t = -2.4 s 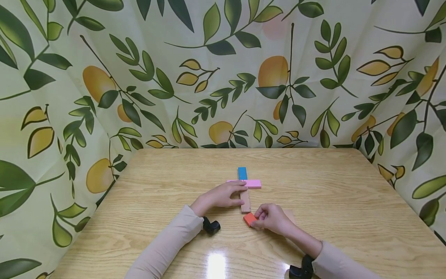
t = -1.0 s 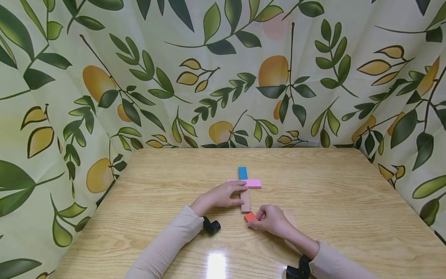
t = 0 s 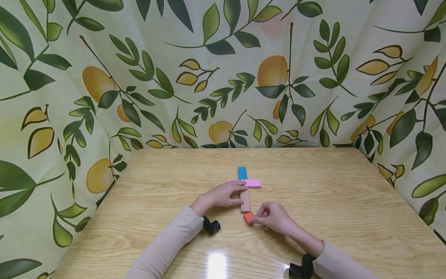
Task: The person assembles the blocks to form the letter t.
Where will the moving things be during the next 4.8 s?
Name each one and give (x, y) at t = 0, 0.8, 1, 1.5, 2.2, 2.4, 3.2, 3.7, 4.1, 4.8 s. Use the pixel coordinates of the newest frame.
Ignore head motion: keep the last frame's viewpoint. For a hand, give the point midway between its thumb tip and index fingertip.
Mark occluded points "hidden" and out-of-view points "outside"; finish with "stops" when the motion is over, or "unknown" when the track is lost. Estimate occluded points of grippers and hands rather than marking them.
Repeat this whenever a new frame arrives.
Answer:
plain wooden rectangular block: (289, 218) (289, 218) (289, 218) (289, 218) (289, 218) (289, 220) (287, 218) (284, 217) (281, 217) (279, 217)
right hand: (257, 222) (269, 218) (274, 218) (285, 218) (293, 220) (294, 222) (291, 220) (289, 220) (285, 219) (282, 221)

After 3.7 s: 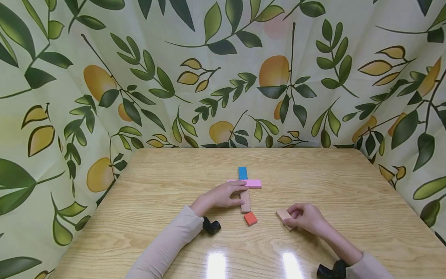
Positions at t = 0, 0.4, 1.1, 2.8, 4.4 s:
plain wooden rectangular block: (285, 219) (282, 218) (280, 218) (275, 220) (272, 223)
right hand: (289, 221) (286, 220) (283, 221) (276, 223) (273, 226)

